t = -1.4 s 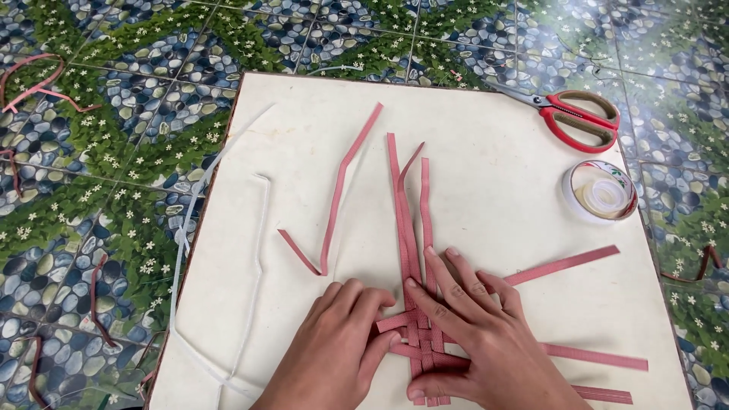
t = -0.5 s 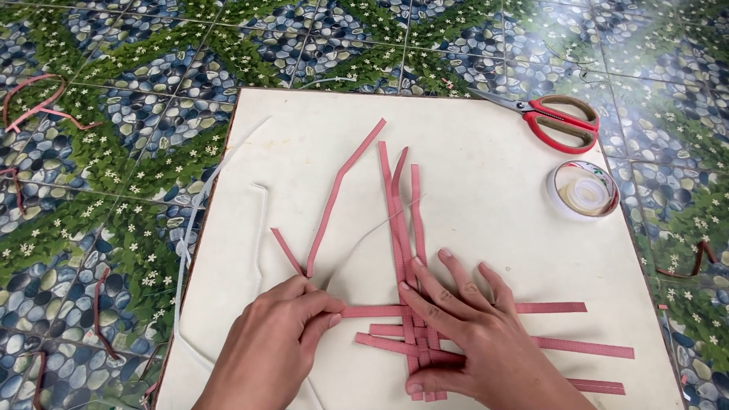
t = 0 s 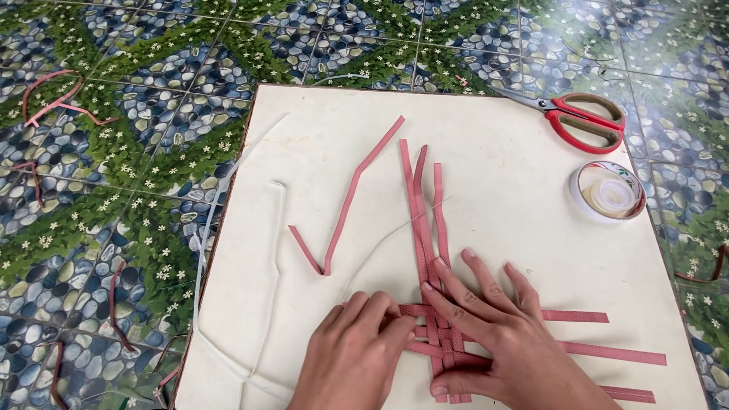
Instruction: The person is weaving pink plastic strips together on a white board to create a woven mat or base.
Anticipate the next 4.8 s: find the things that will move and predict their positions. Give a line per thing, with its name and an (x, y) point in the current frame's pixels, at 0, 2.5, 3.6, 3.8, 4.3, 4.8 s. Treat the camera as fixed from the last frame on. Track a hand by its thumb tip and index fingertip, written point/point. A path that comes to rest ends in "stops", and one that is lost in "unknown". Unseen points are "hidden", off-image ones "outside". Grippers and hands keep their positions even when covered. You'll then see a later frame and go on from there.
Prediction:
woven pink strip mat: (440, 319) (437, 312) (446, 309) (446, 308) (449, 307) (448, 315)
left hand: (394, 328)/(400, 334) (433, 359)/(428, 357) (459, 380)/(428, 301) (452, 379)/(433, 307) (457, 389)/(437, 298) (340, 263)/(324, 264)
right hand: (434, 386)/(428, 289) (431, 359)/(425, 286) (462, 375)/(465, 267) (458, 369)/(458, 268) (476, 362)/(472, 270) (571, 296)/(551, 285)

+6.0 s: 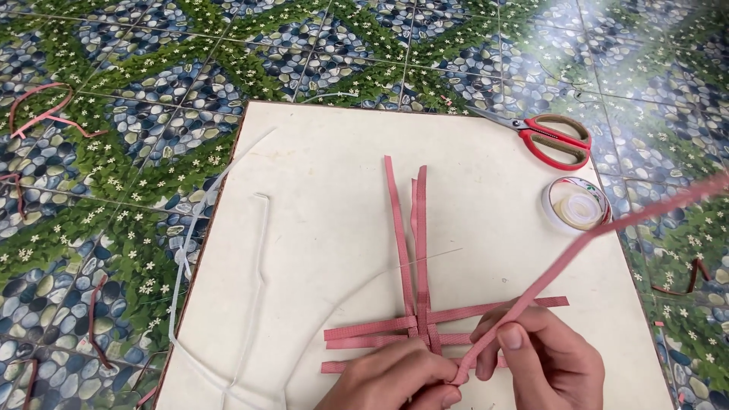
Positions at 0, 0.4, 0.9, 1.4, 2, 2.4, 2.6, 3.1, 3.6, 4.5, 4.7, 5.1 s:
bent pink plastic strip: (540, 285) (540, 314) (541, 345) (571, 307) (598, 259) (439, 343) (412, 359) (477, 333) (569, 207) (528, 173) (518, 175) (466, 218)
curved white plastic strip: (329, 315) (329, 315) (329, 315) (320, 311) (284, 247) (291, 246) stops
left hand: (454, 384)/(451, 385) (425, 370)/(435, 379) (432, 364)/(437, 369) (396, 346)/(387, 329) (281, 258)/(280, 265) (374, 311)/(388, 287) (363, 291)/(370, 308) (368, 307)/(376, 326) (455, 368)/(425, 309) (435, 346)/(420, 352) stops
right hand: (507, 329)/(482, 339) (495, 351)/(464, 361) (479, 351)/(456, 351) (527, 320)/(505, 311) (577, 288)/(543, 308) (448, 369)/(469, 398) (438, 384)/(466, 402) (500, 346)/(508, 366) (524, 254)/(519, 227) (481, 279)/(480, 273) (472, 284)/(479, 290) (473, 288)/(465, 270)

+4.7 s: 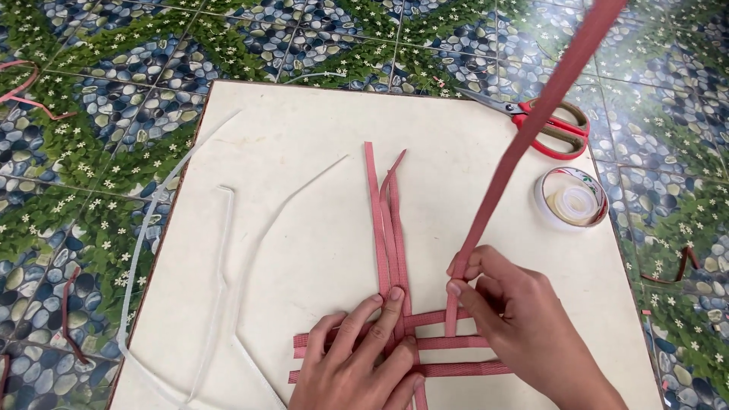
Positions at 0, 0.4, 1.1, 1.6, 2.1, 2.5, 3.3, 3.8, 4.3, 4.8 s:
bent pink plastic strip: (508, 165) (451, 212) (442, 242) (457, 240) (429, 268) (428, 270) (418, 265) (412, 269) stops
left hand: (414, 356)/(395, 365) (417, 357)/(396, 361) (413, 357)/(397, 361) (430, 380)/(397, 363) (432, 380)/(395, 363) (434, 383)/(403, 348) (425, 394)/(402, 353) (425, 397)/(407, 307) (428, 394)/(410, 308) (430, 397)/(410, 322)
right hand: (455, 287)/(462, 293) (456, 291)/(448, 270) (455, 289)/(442, 269) (481, 298)/(470, 318) (446, 318)/(448, 295) (445, 391)/(426, 290) (433, 392)/(424, 282) (431, 395)/(417, 287) stops

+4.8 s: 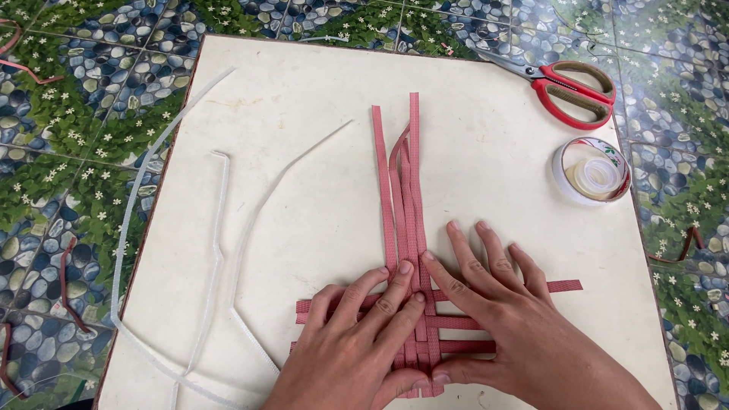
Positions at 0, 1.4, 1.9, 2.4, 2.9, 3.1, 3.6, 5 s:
bent pink plastic strip: (420, 244) (424, 245) (423, 245) (426, 245) (426, 247) (425, 247) (427, 247) (436, 255)
left hand: (434, 374)/(416, 298) (433, 380)/(415, 287) (436, 379)/(418, 285) (434, 380)/(416, 287) (432, 380)/(417, 285) (434, 379)/(417, 285) (436, 380)/(419, 285) (388, 315)/(399, 317)
right hand: (434, 376)/(425, 262) (436, 376)/(427, 260) (432, 378)/(427, 260) (430, 376)/(430, 254) (432, 375)/(429, 256) (430, 376)/(430, 255) (430, 379)/(428, 260) (452, 320)/(445, 302)

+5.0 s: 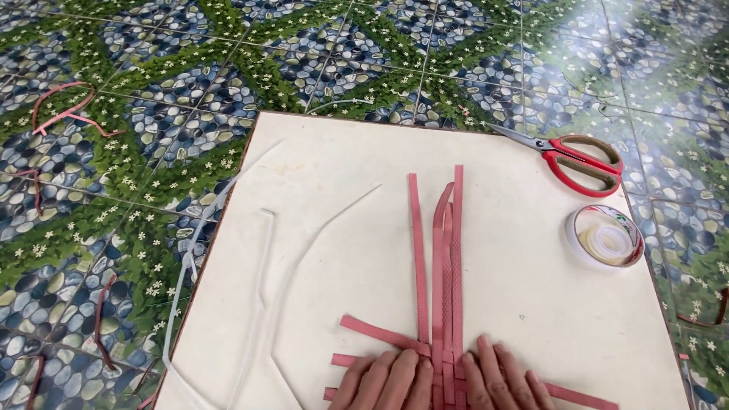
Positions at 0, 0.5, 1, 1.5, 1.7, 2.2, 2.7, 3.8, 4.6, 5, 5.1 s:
left hand: (415, 364)/(424, 367) (422, 372)/(426, 362) (424, 372)/(428, 362) (426, 370)/(428, 364) (423, 375)/(425, 367) (425, 376)/(426, 368) (425, 376)/(427, 369) (426, 372)/(428, 368) (439, 384)/(436, 367) (436, 374)/(436, 373) (436, 377)/(436, 374)
right hand: (474, 374)/(468, 354) (472, 376)/(466, 349) (485, 397)/(472, 354) (479, 399)/(467, 351) outside/(460, 358) outside/(454, 370) outside/(461, 363) outside/(459, 362) outside/(457, 357) outside/(456, 357) outside/(456, 358)

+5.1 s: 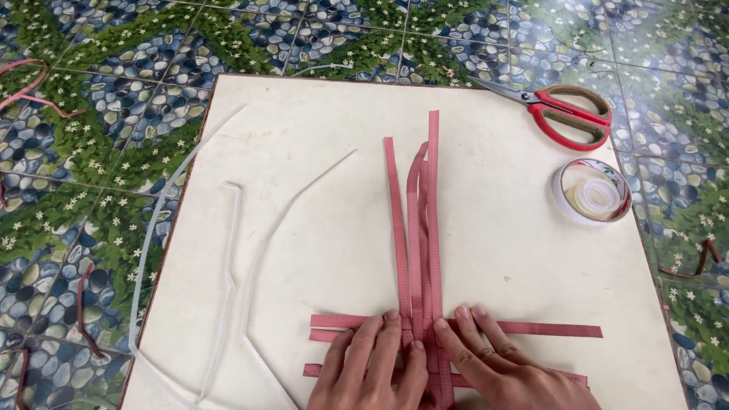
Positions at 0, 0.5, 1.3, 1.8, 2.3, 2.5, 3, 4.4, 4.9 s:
left hand: (413, 351)/(414, 348) (411, 345)/(413, 349) (397, 340)/(406, 339) (407, 337)/(401, 327) (410, 358)/(405, 339) (402, 338)/(405, 341) stops
right hand: (475, 388)/(440, 327) (478, 382)/(441, 327) (480, 381)/(441, 327) (463, 394)/(443, 327) (467, 367)/(453, 318) (474, 365)/(460, 342) (471, 356)/(462, 347) (463, 376)/(444, 335) (467, 373)/(446, 332)

